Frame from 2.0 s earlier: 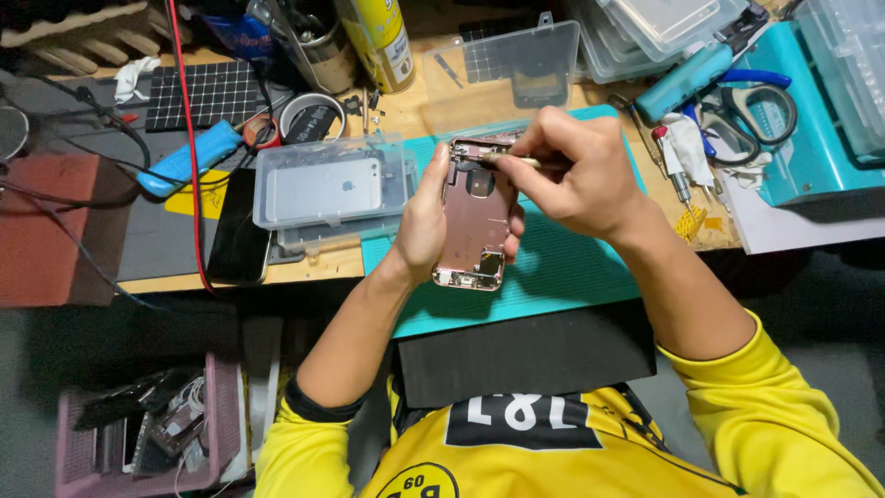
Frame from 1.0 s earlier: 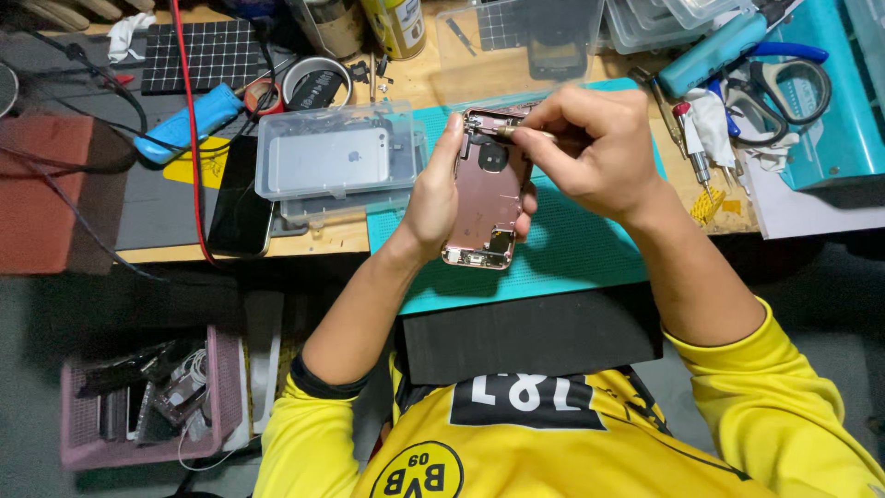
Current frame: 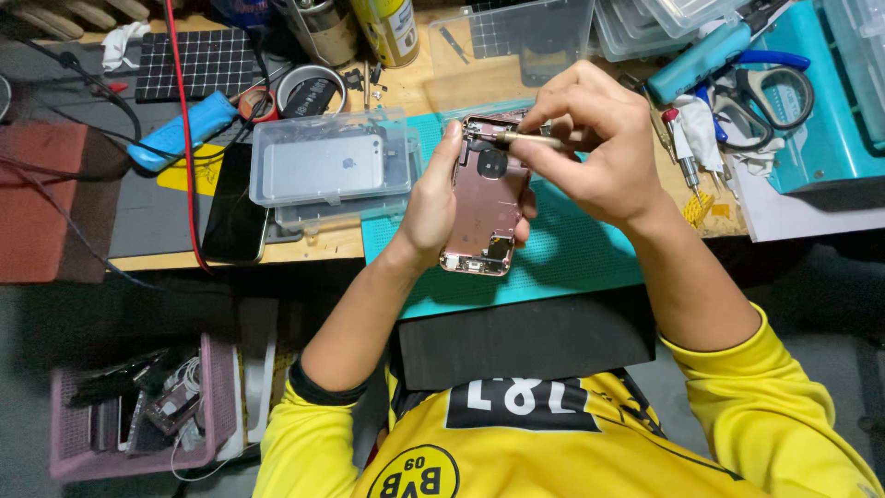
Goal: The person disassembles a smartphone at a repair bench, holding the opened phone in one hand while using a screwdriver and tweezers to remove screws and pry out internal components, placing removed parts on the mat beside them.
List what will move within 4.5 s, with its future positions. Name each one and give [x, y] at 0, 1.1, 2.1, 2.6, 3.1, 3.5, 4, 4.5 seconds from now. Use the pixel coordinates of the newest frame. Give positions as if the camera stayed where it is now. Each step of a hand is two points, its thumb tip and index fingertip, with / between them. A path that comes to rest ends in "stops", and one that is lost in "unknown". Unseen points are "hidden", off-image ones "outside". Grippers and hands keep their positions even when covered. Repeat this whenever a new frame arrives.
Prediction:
pink phone rear housing: [485, 195] [484, 195] [446, 164] [424, 155] [430, 157] [432, 160] [472, 161] [467, 153]
gold precision screwdriver: [536, 140] [537, 141] [561, 129] [564, 144] [567, 144] [577, 146] [572, 138] [570, 125]
black flex cable: [483, 145] [481, 145] [427, 118] [407, 107] [414, 108] [416, 112] [480, 113] [476, 103]
left hand: [449, 124]/[524, 168] [444, 123]/[525, 166] [386, 105]/[477, 107] [387, 107]/[450, 97] [390, 107]/[457, 101] [395, 107]/[465, 105] [470, 108]/[521, 126] [462, 95]/[506, 112]
right hand: [521, 145]/[530, 126] [519, 150]/[528, 120] [547, 129]/[559, 122] [550, 153]/[552, 138] [553, 153]/[558, 137] [562, 156]/[568, 141] [560, 141]/[568, 127] [554, 128]/[563, 115]

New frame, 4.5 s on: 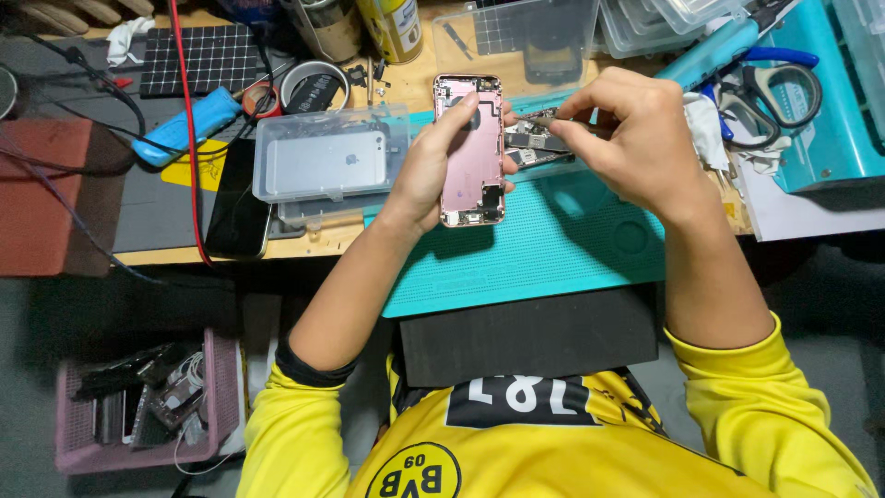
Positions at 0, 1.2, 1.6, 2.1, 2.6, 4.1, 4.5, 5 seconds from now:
pink phone rear housing: [470, 151] [472, 156] [468, 153] [480, 179] [485, 189] [481, 191] [485, 181] [490, 183]
gold precision screwdriver: [574, 123] [581, 124] [562, 121] [516, 162] [524, 152] [519, 154] [522, 142] [533, 141]
black flex cable: [480, 101] [480, 111] [465, 110] [481, 126] [483, 136] [480, 141] [481, 130] [487, 131]
left hand: [466, 93]/[510, 110] [469, 99]/[513, 121] [430, 87]/[495, 107] [433, 103]/[524, 135] [440, 111]/[533, 141] [442, 121]/[525, 166] [443, 113]/[526, 154] [449, 114]/[530, 149]
right hand: [557, 126]/[567, 114] [563, 122]/[576, 113] [548, 125]/[556, 112] [508, 172]/[508, 146] [511, 157]/[517, 137] [504, 158]/[508, 141] [506, 146]/[509, 132] [514, 149]/[507, 133]

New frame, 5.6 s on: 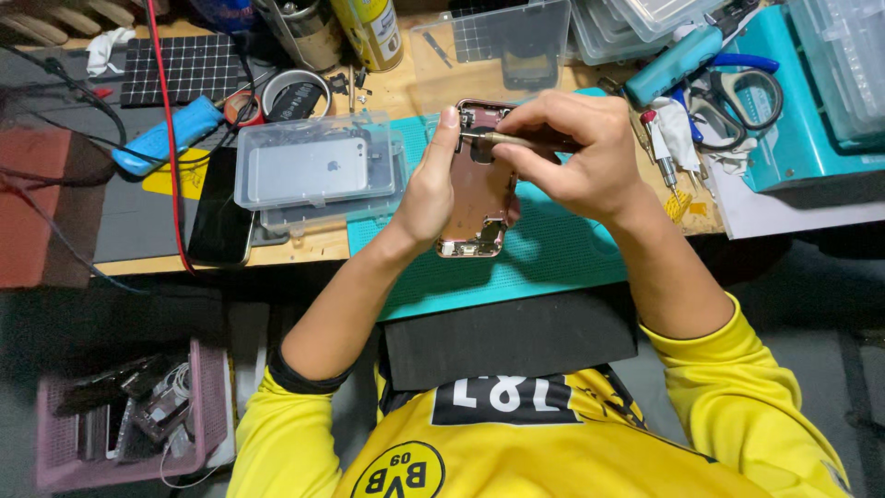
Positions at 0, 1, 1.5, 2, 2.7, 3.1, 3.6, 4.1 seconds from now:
pink phone rear housing: [480, 180] [474, 175] [474, 177] [467, 171] [448, 163] [447, 168] [445, 173] [470, 178]
gold precision screwdriver: [523, 141] [518, 139] [519, 140] [532, 142] [561, 132] [560, 133] [570, 129] [506, 159]
black flex cable: [478, 130] [475, 127] [474, 129] [464, 123] [446, 122] [446, 124] [460, 124] [474, 125]
left hand: [445, 112]/[519, 145] [442, 105]/[511, 142] [442, 107]/[513, 142] [425, 106]/[503, 127] [479, 156]/[490, 118] [476, 153]/[494, 130] [463, 117]/[484, 150] [403, 93]/[514, 144]
right hand: [503, 144]/[510, 129] [500, 144]/[510, 128] [499, 142]/[503, 133] [516, 142]/[518, 132] [536, 122]/[541, 126] [534, 127]/[538, 132] [542, 121]/[549, 122] [493, 162]/[500, 142]

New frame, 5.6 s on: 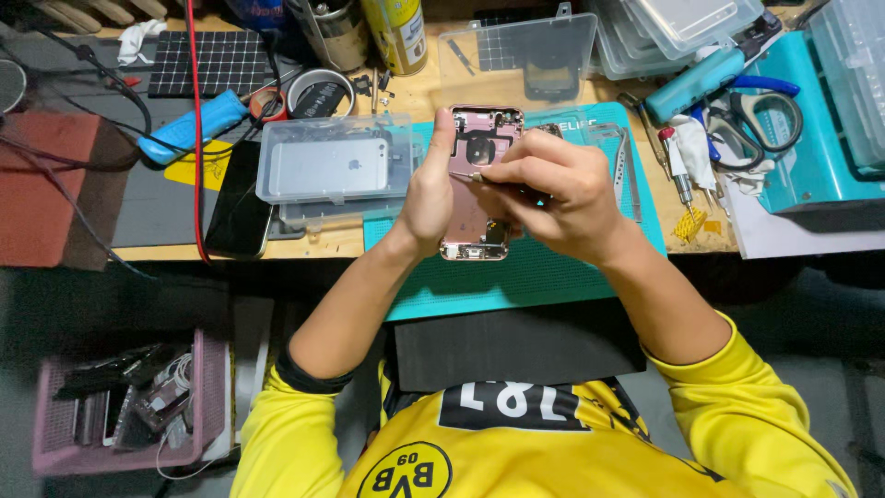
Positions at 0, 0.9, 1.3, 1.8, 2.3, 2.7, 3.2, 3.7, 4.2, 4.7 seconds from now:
pink phone rear housing: [480, 184] [485, 179] [486, 179] [486, 178] [486, 180] [483, 181] [483, 182] [473, 179] [434, 163] [421, 168]
gold precision screwdriver: [509, 185] [513, 176] [514, 174] [514, 175] [517, 175] [511, 176] [515, 174] [540, 164] [560, 158] [530, 112]
black flex cable: [478, 134] [484, 128] [485, 127] [484, 128] [484, 129] [481, 129] [483, 132] [471, 130] [420, 117] [408, 122]
left hand: [439, 110]/[515, 139] [438, 106]/[528, 146] [442, 104]/[528, 142] [441, 106]/[529, 142] [440, 105]/[525, 153] [434, 109]/[519, 141] [428, 106]/[524, 156] [415, 106]/[519, 134] [370, 109]/[463, 110] [353, 110]/[451, 113]
right hand: [494, 190]/[489, 169] [497, 183]/[498, 158] [499, 181]/[500, 160] [500, 174]/[494, 159] [503, 180]/[497, 162] [499, 184]/[494, 164] [505, 181]/[495, 163] [530, 171]/[521, 152] [558, 156]/[539, 129] [519, 132]/[520, 136]

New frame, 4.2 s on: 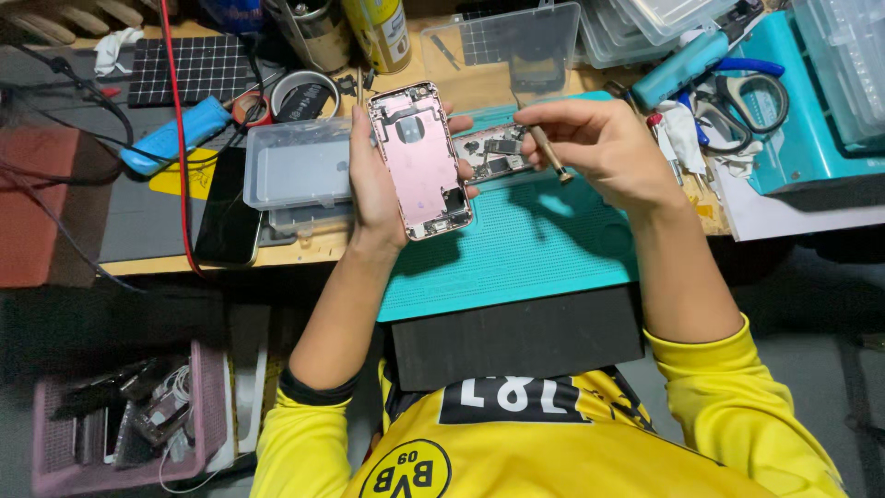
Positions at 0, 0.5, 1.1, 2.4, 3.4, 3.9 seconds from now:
pink phone rear housing: [420, 160] [407, 166] [454, 176] [472, 163] [473, 151] [466, 135]
gold precision screwdriver: [546, 149] [514, 104] [597, 61] [591, 158] hidden hidden
curved metal tweezers: [612, 148] [612, 148] hidden [618, 127] [552, 127] [547, 126]
black flex cable: [404, 115] [392, 120] [448, 127] [467, 116] [450, 105] [431, 100]
left hand: [352, 109]/[447, 105] [336, 110]/[435, 109] [399, 110]/[491, 128] [424, 108]/[504, 117] [418, 110]/[481, 112] [418, 116]/[457, 94]
right hand: [544, 148]/[524, 121] [505, 125]/[505, 129] [580, 84]/[598, 88] [614, 137]/[631, 125] [530, 140]/[537, 132] [524, 152]/[521, 148]

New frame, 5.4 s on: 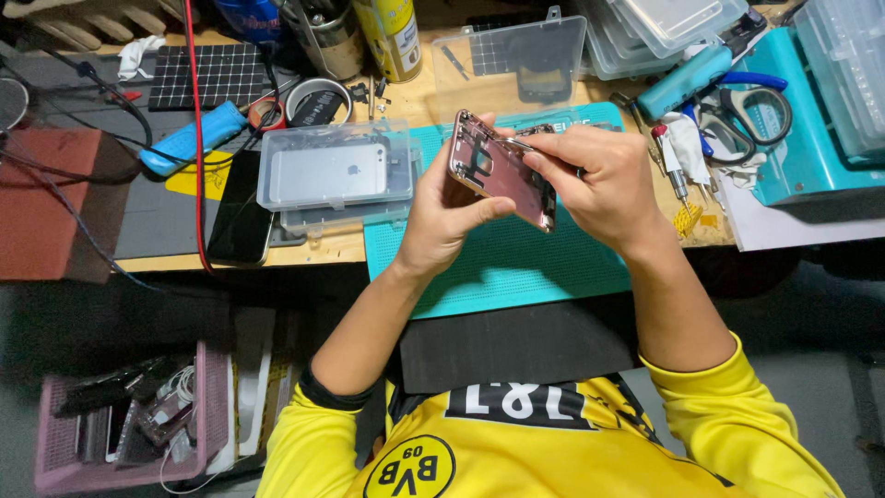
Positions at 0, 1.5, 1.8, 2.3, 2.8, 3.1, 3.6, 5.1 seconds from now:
pink phone rear housing: [502, 172] [485, 167] [486, 164] [486, 165] [482, 162] [476, 161] [465, 153] [419, 152]
curved metal tweezers: [532, 149] [494, 161] [493, 164] [492, 166] [490, 166] [490, 168] [526, 169] [555, 143]
black flex cable: [477, 147] [473, 128] [473, 128] [473, 129] [471, 131] [472, 134] [476, 173] [530, 126]
left hand: [512, 209]/[491, 118] [448, 160]/[484, 131] [452, 157]/[487, 123] [454, 157]/[490, 124] [449, 157]/[486, 123] [437, 149]/[487, 124] [416, 133]/[477, 111] [365, 137]/[424, 109]
right hand: [530, 155]/[523, 135] [493, 170]/[504, 155] [491, 174]/[504, 162] [490, 175]/[499, 164] [490, 178]/[503, 166] [488, 177]/[500, 167] [531, 178]/[537, 167] [554, 142]/[560, 136]

